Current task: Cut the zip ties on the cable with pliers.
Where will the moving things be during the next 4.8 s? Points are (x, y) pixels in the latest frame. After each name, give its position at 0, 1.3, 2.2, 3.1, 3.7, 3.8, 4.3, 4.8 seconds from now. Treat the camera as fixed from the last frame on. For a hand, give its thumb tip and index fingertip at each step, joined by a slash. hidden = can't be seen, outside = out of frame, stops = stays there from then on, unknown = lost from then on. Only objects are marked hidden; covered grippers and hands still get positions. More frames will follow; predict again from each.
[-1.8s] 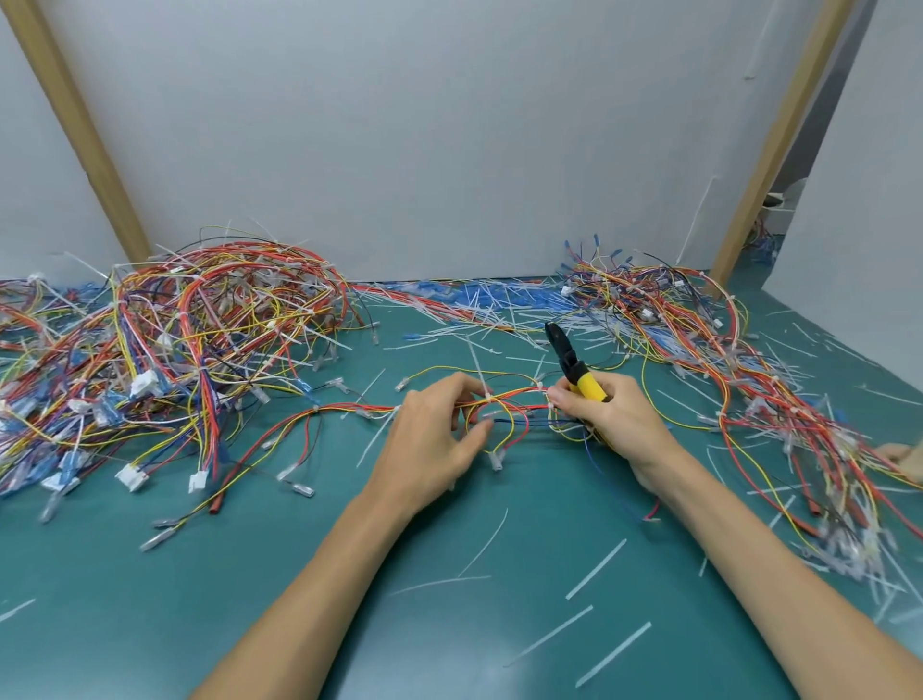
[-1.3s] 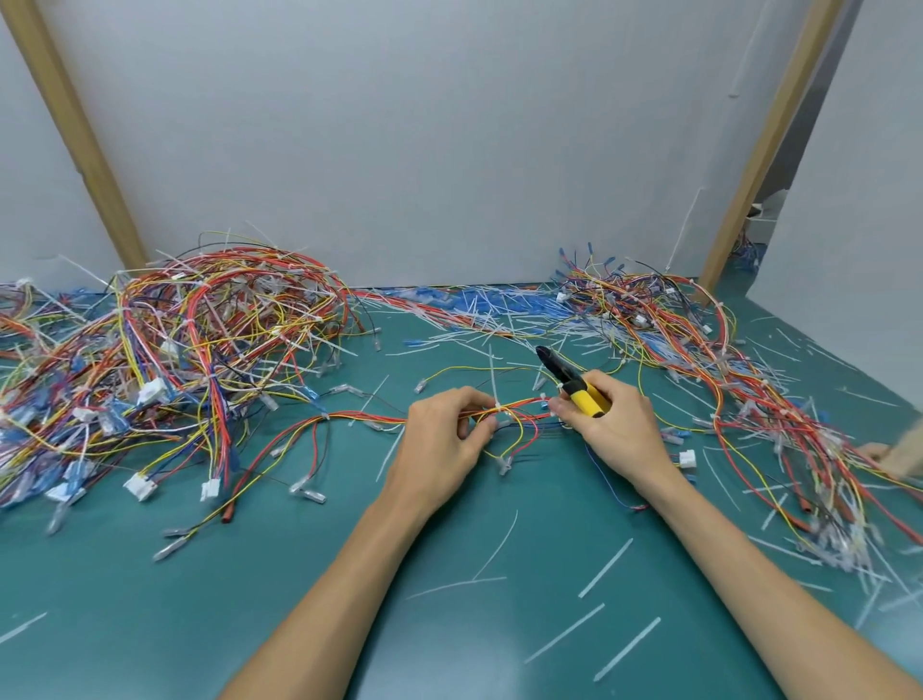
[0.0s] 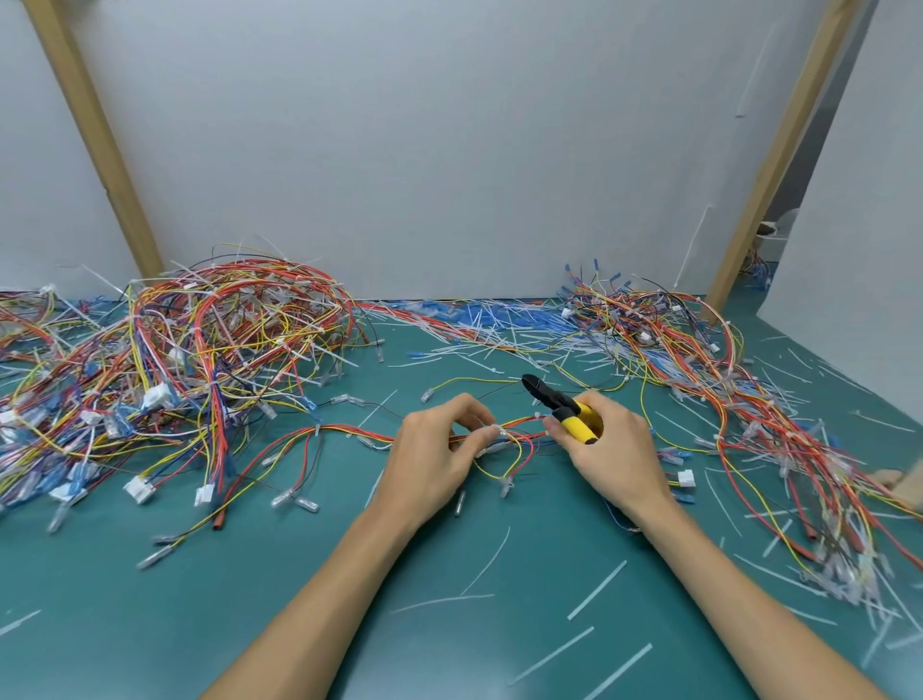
yellow and black cutting pliers: (565, 413) (555, 438) (576, 417) (550, 436) stops
multicolored cable harness with zip ties: (516, 424) (517, 427) (520, 418) (505, 435) (498, 435) stops
left hand: (496, 427)/(493, 429) (491, 420)/(491, 438) (504, 412)/(503, 419) (482, 426)/(473, 435) (483, 420)/(473, 430) (486, 418)/(477, 428) stops
right hand: (541, 416)/(565, 421) (508, 429)/(510, 451) (538, 400)/(532, 424) (561, 462)/(550, 421) (522, 447)/(565, 436) (525, 446)/(572, 442) (522, 445)/(573, 459) (523, 441)/(563, 457)

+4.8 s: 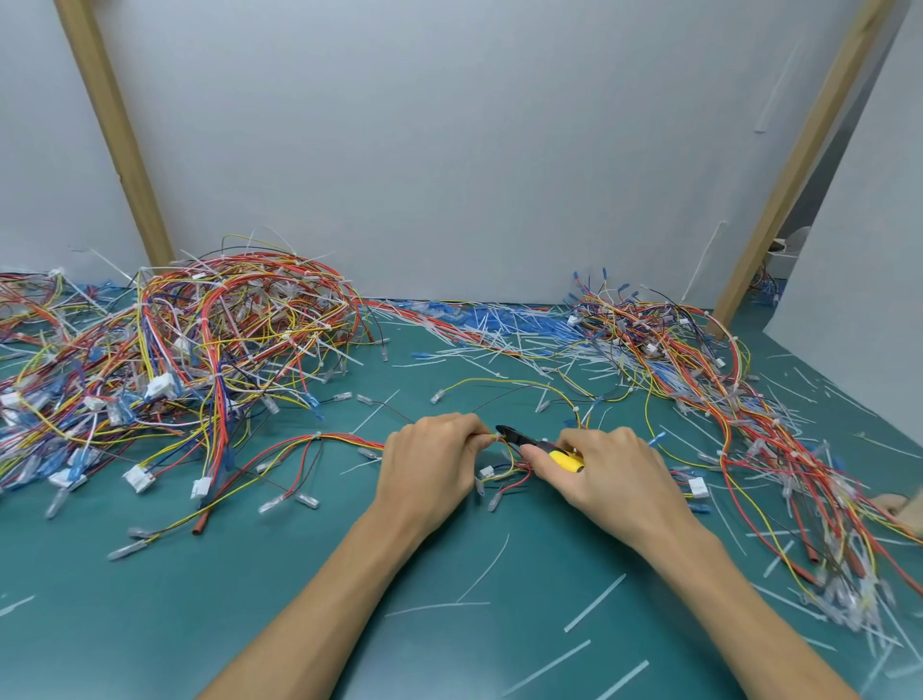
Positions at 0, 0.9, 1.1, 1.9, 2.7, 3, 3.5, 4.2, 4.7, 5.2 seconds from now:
yellow and black cutting pliers: (551, 452) (563, 427) (595, 416) (631, 409) (606, 422) (617, 414) (653, 418) (552, 436) (547, 434) (563, 424)
multicolored cable harness with zip ties: (500, 443) (527, 427) (536, 417) (565, 406) (546, 429) (550, 419) (551, 413) (520, 409) (513, 412) (495, 406)
left hand: (487, 427)/(484, 430) (510, 435)/(512, 411) (477, 422)/(466, 355) (488, 421)/(494, 416) (474, 416)/(462, 451) (484, 429)/(480, 428) (473, 420)/(471, 423) (461, 402)/(456, 412) (456, 400)/(434, 431) (484, 401)/(452, 427)
right hand: (527, 449)/(565, 467) (542, 437)/(574, 432) (571, 422)/(601, 422) (596, 410)/(624, 421) (576, 425)/(605, 428) (585, 417)/(615, 424) (629, 391)/(621, 411) (512, 465)/(498, 445) (517, 450)/(522, 465) (577, 447)/(591, 408)

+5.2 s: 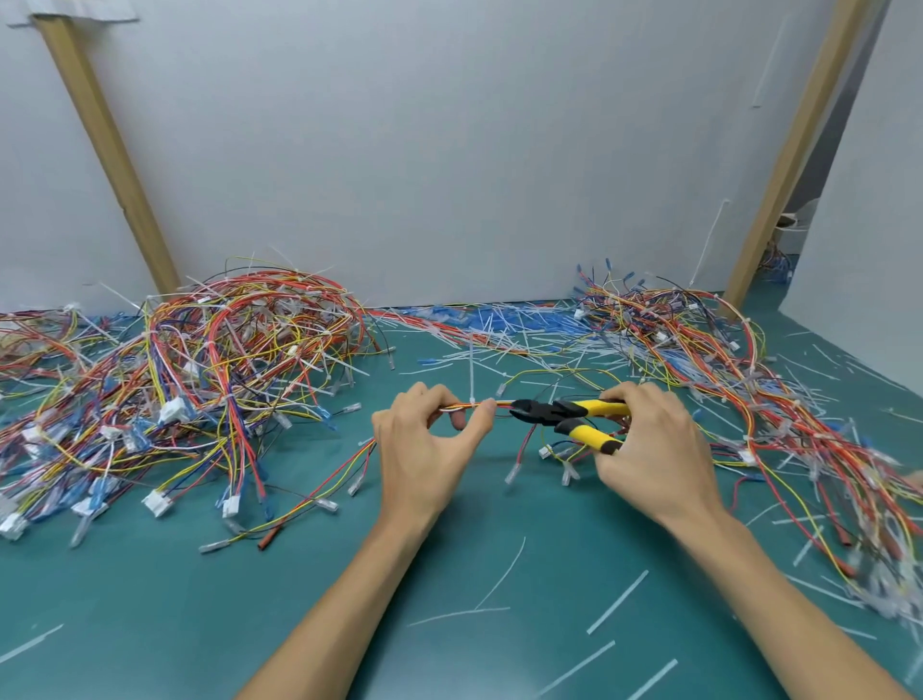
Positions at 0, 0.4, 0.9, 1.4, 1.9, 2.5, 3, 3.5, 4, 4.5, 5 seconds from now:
yellow and black cutting pliers: (574, 420) (567, 422) (559, 429) (564, 437) (561, 446) (558, 449) (559, 452) (553, 433) (577, 416) (621, 388) (649, 378)
multicolored cable harness with zip ties: (502, 407) (494, 420) (490, 429) (492, 437) (490, 447) (490, 449) (492, 451) (497, 436) (534, 425) (566, 415) (570, 399)
left hand: (491, 402)/(460, 431) (500, 425)/(466, 440) (504, 439)/(473, 450) (506, 446)/(474, 459) (504, 454)/(473, 466) (503, 457)/(472, 470) (505, 458)/(472, 472) (520, 440)/(506, 442) (494, 440)/(508, 422) (465, 447)/(495, 437) (489, 415)/(491, 421)
right hand: (590, 443)/(602, 402) (584, 452)/(593, 403) (577, 460)/(586, 414) (582, 463)/(598, 440) (592, 468)/(597, 453) (591, 473)/(605, 469) (595, 480)/(596, 472) (562, 464)/(559, 434) (580, 440)/(593, 430) (603, 423)/(620, 428) (612, 415)/(628, 415)

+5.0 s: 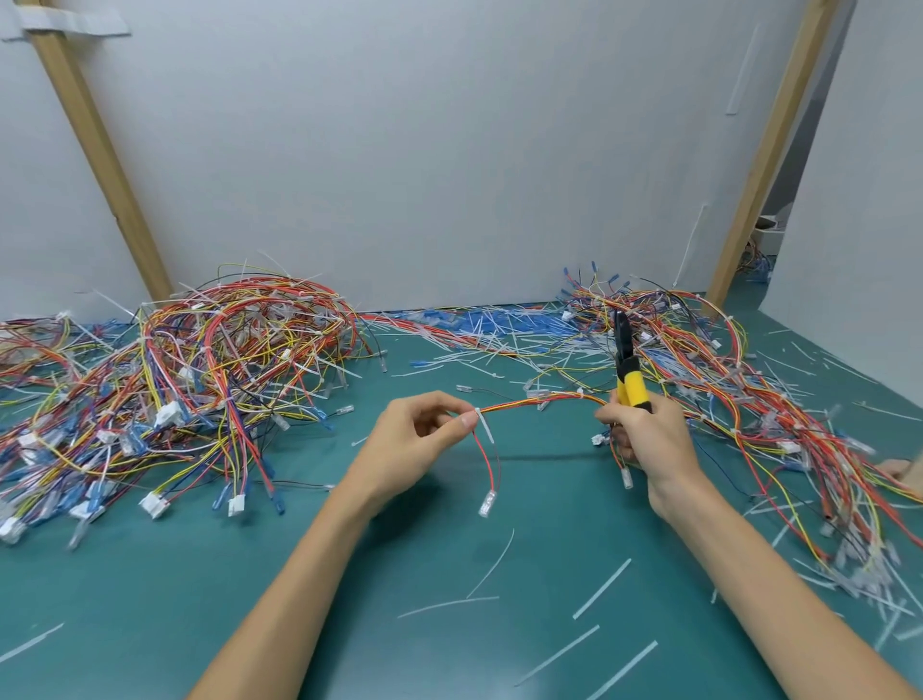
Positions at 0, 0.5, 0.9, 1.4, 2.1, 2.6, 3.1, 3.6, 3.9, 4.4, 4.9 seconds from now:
yellow and black cutting pliers: (630, 375) (611, 383) (609, 384) (588, 399) (582, 401) (610, 384) (592, 398) (568, 414) (554, 428) (549, 436) (552, 441)
multicolored cable harness with zip ties: (555, 397) (539, 405) (537, 404) (529, 419) (528, 415) (541, 415) (535, 411) (525, 437) (528, 456) (532, 461) (536, 471)
left hand: (477, 414)/(479, 419) (465, 391)/(470, 421) (460, 399)/(469, 421) (455, 411)/(451, 410) (459, 394)/(460, 413) (474, 423)/(456, 425) (469, 401)/(476, 408) (457, 406)/(462, 415) (473, 419)/(478, 425) (480, 426)/(480, 426) (486, 429)/(485, 434)
right hand: (596, 412)/(611, 411) (582, 425)/(596, 421) (582, 425)/(595, 424) (580, 435)/(597, 435) (582, 436)/(597, 436) (590, 426)/(611, 432) (584, 434)/(607, 439) (578, 442)/(580, 411) (575, 451)/(572, 418) (565, 454)/(575, 442) (575, 463)/(592, 463)

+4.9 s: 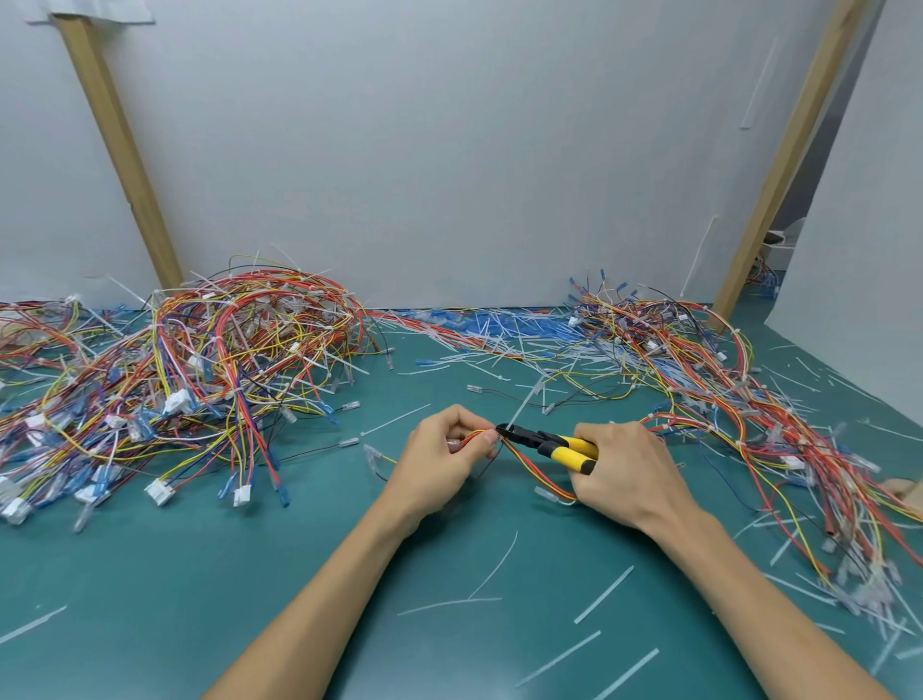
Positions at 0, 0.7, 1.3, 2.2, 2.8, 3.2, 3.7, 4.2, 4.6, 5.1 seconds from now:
yellow and black cutting pliers: (557, 446) (558, 445) (558, 430) (502, 515) stops
multicolored cable harness with zip ties: (541, 475) (539, 471) (528, 464) (517, 399) (501, 410) (507, 429) (542, 412) (533, 368) (499, 326) (521, 337)
left hand: (492, 431)/(491, 436) (489, 427)/(487, 432) (477, 412)/(481, 419) (344, 344)/(352, 357) (313, 356)/(328, 360) (400, 368)/(397, 409) (450, 443)/(419, 444) (466, 441)/(439, 455) (470, 436)/(446, 457) (462, 439)/(436, 458)
right hand: (580, 468)/(596, 469) (583, 474)/(591, 467) (563, 458)/(575, 441) (504, 461)/(513, 467) (609, 425)/(600, 462) (604, 419)/(598, 430) (617, 380)/(616, 351) (556, 284)/(544, 269) (493, 268)/(481, 244) (533, 268)/(522, 265)

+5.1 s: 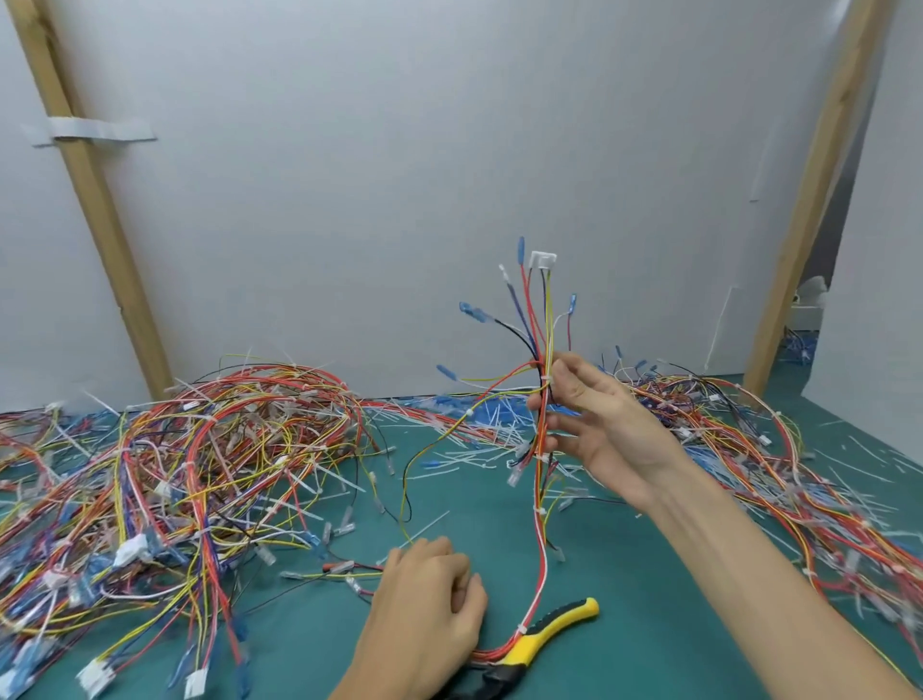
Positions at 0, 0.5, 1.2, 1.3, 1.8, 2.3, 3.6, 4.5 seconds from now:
multicolored cable harness with zip ties: (541, 455) (545, 470) (546, 516) (548, 522) (555, 529) (554, 532) (506, 455) (480, 548)
left hand: (476, 574)/(445, 604) (487, 561)/(464, 590) (466, 504)/(461, 498) (462, 508)/(463, 508) (443, 511)/(454, 527) (437, 501)/(460, 523) (468, 530)/(465, 494) (478, 526)/(471, 527)
right hand: (548, 374)/(536, 368) (554, 382)/(543, 370) (518, 437)/(518, 437) (518, 439)/(517, 442) (526, 435)/(523, 444) (520, 438)/(516, 446) (539, 420)/(505, 337) (457, 494)/(444, 442)

